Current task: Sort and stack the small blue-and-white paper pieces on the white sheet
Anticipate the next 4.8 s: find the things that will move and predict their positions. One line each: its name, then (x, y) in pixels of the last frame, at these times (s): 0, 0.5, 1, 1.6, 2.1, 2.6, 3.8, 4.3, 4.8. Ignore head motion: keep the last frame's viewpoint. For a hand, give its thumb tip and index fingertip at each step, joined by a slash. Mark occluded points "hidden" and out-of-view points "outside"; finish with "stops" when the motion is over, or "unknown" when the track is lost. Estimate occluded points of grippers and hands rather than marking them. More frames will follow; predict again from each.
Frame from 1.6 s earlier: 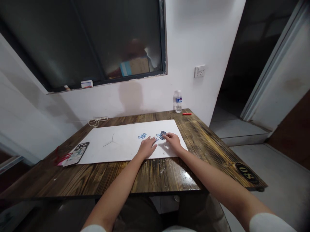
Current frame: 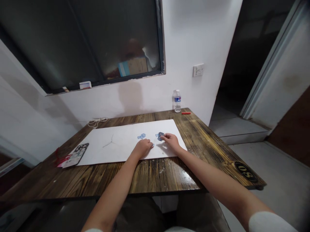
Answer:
stack of blue-and-white paper pieces: (161, 135) (161, 135) (160, 136) (158, 138) (157, 139) (156, 140) (149, 138) (140, 135) (142, 135)
small blue-and-white paper piece: (152, 146) hidden hidden (153, 138) (155, 141) hidden hidden hidden hidden
left hand: (152, 147)/(151, 147) (153, 145)/(154, 143) (150, 144)/(152, 142) (153, 142)/(152, 145) (155, 144)/(154, 146) (157, 145)/(155, 142) (152, 139)/(147, 141) (143, 135)/(140, 137) (145, 135)/(141, 137)
right hand: (160, 136)/(163, 140) (161, 137)/(162, 140) (160, 137)/(162, 140) (157, 140)/(159, 143) (158, 141)/(159, 143) (157, 141)/(159, 144) (154, 141)/(152, 138) (151, 160)/(147, 150) (151, 159)/(151, 160)

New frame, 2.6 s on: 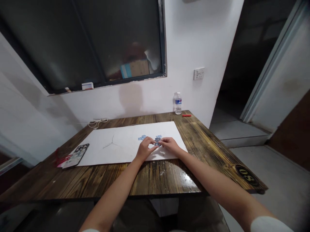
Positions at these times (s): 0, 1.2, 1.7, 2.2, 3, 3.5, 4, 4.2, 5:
stack of blue-and-white paper pieces: (157, 141) (150, 139) (141, 136) (143, 136) (153, 143) (154, 142) (144, 136) stops
left hand: (158, 147)/(156, 143) (153, 140)/(148, 142) (144, 136)/(141, 138) (146, 137)/(142, 138) (155, 147)/(150, 146) (155, 145)/(152, 146) (146, 137)/(143, 138) stops
right hand: (158, 142)/(160, 145) (155, 142)/(153, 139) (151, 161)/(148, 152) (152, 161)/(152, 162) (155, 145)/(155, 141) (155, 144)/(157, 146) (158, 150)/(156, 142) (158, 150)/(156, 147) (156, 163)/(153, 156)

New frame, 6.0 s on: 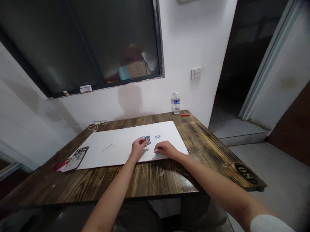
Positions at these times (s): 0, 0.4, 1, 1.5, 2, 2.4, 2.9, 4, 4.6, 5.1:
stack of blue-and-white paper pieces: (147, 140) (151, 142) (155, 146) (148, 140) (143, 138) (143, 138) (144, 137) (146, 139) (151, 143) (151, 144)
small blue-and-white paper piece: (158, 153) (157, 143) hidden hidden hidden hidden hidden hidden hidden hidden
small blue-and-white paper piece: (158, 136) (158, 136) (158, 136) (158, 136) (157, 139) (158, 144) hidden hidden (154, 143) hidden
left hand: (149, 141)/(146, 141) (152, 144)/(149, 144) (155, 150)/(152, 149) (149, 141)/(146, 142) (144, 138)/(142, 140) (144, 138)/(141, 140) (144, 138)/(142, 140) (147, 139)/(144, 141) (152, 145)/(149, 146) (152, 146)/(149, 145)
right hand: (153, 151)/(155, 152) (156, 144)/(155, 142) (155, 147)/(156, 142) (160, 140)/(159, 136) (157, 148)/(157, 139) (157, 147)/(157, 143) unknown

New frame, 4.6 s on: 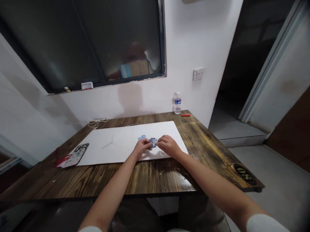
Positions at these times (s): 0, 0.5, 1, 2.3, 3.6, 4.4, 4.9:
stack of blue-and-white paper pieces: (152, 142) (152, 142) (137, 134) (132, 136) (132, 136) (138, 137) (141, 137)
small blue-and-white paper piece: (140, 138) (140, 138) (140, 138) (140, 138) (140, 146) (144, 156) (145, 159)
small blue-and-white paper piece: (143, 138) (143, 138) (143, 138) (146, 141) (149, 145) stops
small blue-and-white paper piece: (143, 136) (143, 136) (143, 136) (145, 139) (147, 142) stops
left hand: (153, 144)/(149, 144) (153, 145)/(149, 144) (138, 135)/(135, 136) (132, 136)/(131, 137) (133, 137)/(131, 138) (139, 138)/(137, 138) (141, 137)/(139, 138)
right hand: (157, 144)/(156, 145) (156, 147)/(153, 146) (154, 154)/(150, 146) (148, 155)/(144, 147) (139, 156)/(139, 156) (146, 162)/(145, 158) (147, 160)/(147, 160)

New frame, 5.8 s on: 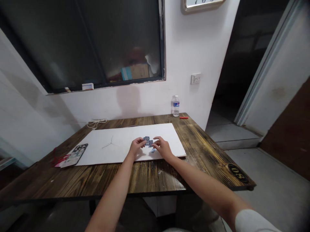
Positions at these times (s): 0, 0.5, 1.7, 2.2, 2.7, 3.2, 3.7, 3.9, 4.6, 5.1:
stack of blue-and-white paper pieces: (146, 140) (148, 141) (143, 139) (144, 139) (147, 142) (147, 141) (140, 138) (141, 138) stops
small blue-and-white paper piece: (153, 150) (153, 150) (152, 155) (151, 158) (150, 143) (148, 143) hidden hidden hidden hidden
small blue-and-white paper piece: (149, 144) (149, 144) (149, 144) (149, 144) (149, 146) (149, 147) (150, 148) (149, 151) (152, 157) (151, 153)
left hand: (147, 141)/(144, 142) (149, 142)/(146, 143) (144, 139)/(141, 140) (144, 140)/(142, 141) (149, 143)/(145, 144) (148, 142)/(145, 143) (141, 138)/(139, 139) (142, 138)/(140, 139) stops
right hand: (152, 144)/(152, 140) (152, 143)/(154, 144) (152, 163)/(152, 155) (151, 157)/(152, 158) (154, 145)/(151, 146) (152, 147)/(148, 143) (149, 160)/(149, 148) (150, 165)/(148, 154) (151, 162)/(148, 158) (150, 153)/(151, 154)

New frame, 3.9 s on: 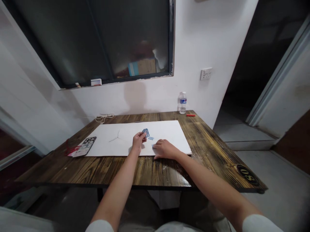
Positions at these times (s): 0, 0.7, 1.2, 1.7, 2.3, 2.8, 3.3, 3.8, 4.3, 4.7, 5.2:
stack of blue-and-white paper pieces: (146, 133) (146, 133) (148, 134) (153, 138) (152, 135) (143, 132) (144, 132) (145, 133) (146, 133) (148, 135) (154, 136)
small blue-and-white paper piece: (154, 146) (157, 152) (156, 148) (157, 137) hidden hidden hidden hidden hidden hidden hidden
small blue-and-white paper piece: (151, 139) (151, 139) (151, 139) hidden hidden (151, 139) (154, 146) (157, 153) (156, 152) (158, 147) (155, 139)
left hand: (147, 133)/(145, 134) (147, 133)/(145, 134) (148, 134)/(146, 135) (155, 138)/(151, 139) (153, 136)/(150, 137) (144, 132)/(141, 133) (145, 132)/(142, 134) (145, 133)/(143, 134) (147, 134)/(144, 135) (149, 135)/(146, 136) (154, 138)/(152, 139)
right hand: (154, 160)/(152, 149) (155, 157)/(153, 153) (154, 148)/(156, 149) (159, 140)/(157, 141) (156, 144)/(152, 139) (152, 147)/(151, 136) (154, 149)/(153, 148) (158, 157)/(154, 154) (155, 152)/(155, 154) (156, 148)/(153, 149) (157, 141)/(152, 139)

